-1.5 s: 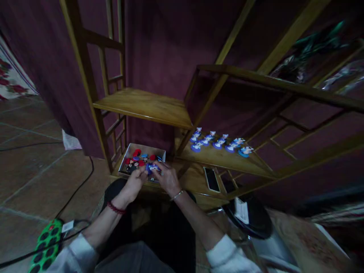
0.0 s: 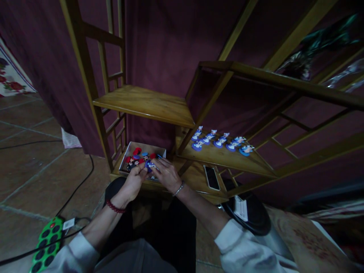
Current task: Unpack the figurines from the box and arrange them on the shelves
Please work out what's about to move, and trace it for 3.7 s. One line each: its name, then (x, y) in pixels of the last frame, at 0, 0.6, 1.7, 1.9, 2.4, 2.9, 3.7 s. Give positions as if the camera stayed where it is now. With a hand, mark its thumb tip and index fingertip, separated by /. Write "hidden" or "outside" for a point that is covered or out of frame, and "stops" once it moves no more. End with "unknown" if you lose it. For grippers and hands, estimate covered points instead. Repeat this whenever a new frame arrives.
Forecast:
left hand: (152, 167)/(154, 163) (150, 166)/(152, 161) (146, 164)/(147, 160) (146, 163)/(147, 159) (147, 164)/(147, 160) (147, 161)/(147, 160) (146, 163)/(147, 164)
right hand: (151, 168)/(148, 165) (152, 164)/(150, 160) (152, 164)/(152, 159) (152, 162)/(153, 158) (151, 163)/(152, 158) (151, 161)/(151, 157) (152, 163)/(150, 158)

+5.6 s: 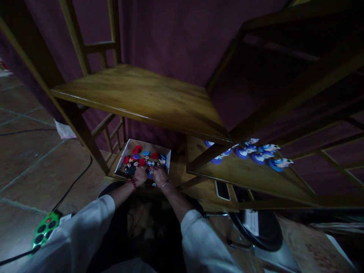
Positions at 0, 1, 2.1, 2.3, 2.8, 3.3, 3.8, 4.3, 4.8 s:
white duck figurine on purple base: (150, 172) (150, 173) (149, 173) (150, 171) (150, 171) (149, 172) (153, 177) (163, 184) (182, 199)
right hand: (153, 173)/(149, 170) (152, 172)/(148, 170) (153, 173)/(150, 169) (154, 172)/(151, 167) (153, 174)/(149, 169) (153, 177)/(152, 172) (157, 178)/(156, 172) (166, 185)/(163, 182) (187, 202)/(182, 199)

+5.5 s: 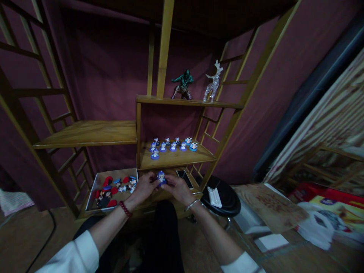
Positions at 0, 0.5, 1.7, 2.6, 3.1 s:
white duck figurine on purple base: (162, 178) (171, 163) (167, 152) stops
left hand: (159, 181)/(157, 181) (166, 169)/(168, 165) (169, 166)/(170, 158) stops
right hand: (161, 187)/(160, 180) (171, 170)/(172, 164) (166, 156)/(168, 152) stops

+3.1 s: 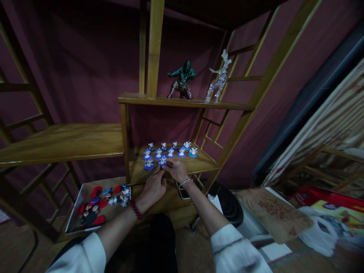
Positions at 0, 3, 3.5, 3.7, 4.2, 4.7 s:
right hand: (163, 166)/(163, 163) (108, 204)/(106, 202) (113, 200)/(108, 196) (112, 202)/(109, 198) (109, 205)/(108, 200) (109, 206)/(110, 204)

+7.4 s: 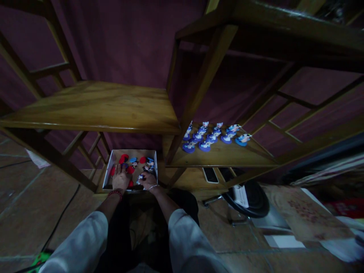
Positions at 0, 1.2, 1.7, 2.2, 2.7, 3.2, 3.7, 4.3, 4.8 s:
round purple figurine base: (125, 165) (126, 168) (127, 170) (135, 176) stops
left hand: (127, 174)/(128, 166) (128, 172)/(126, 167) (129, 172)/(127, 166) (135, 180)/(135, 172) (136, 183)/(134, 173) (136, 183)/(135, 175) (134, 180)/(134, 173) stops

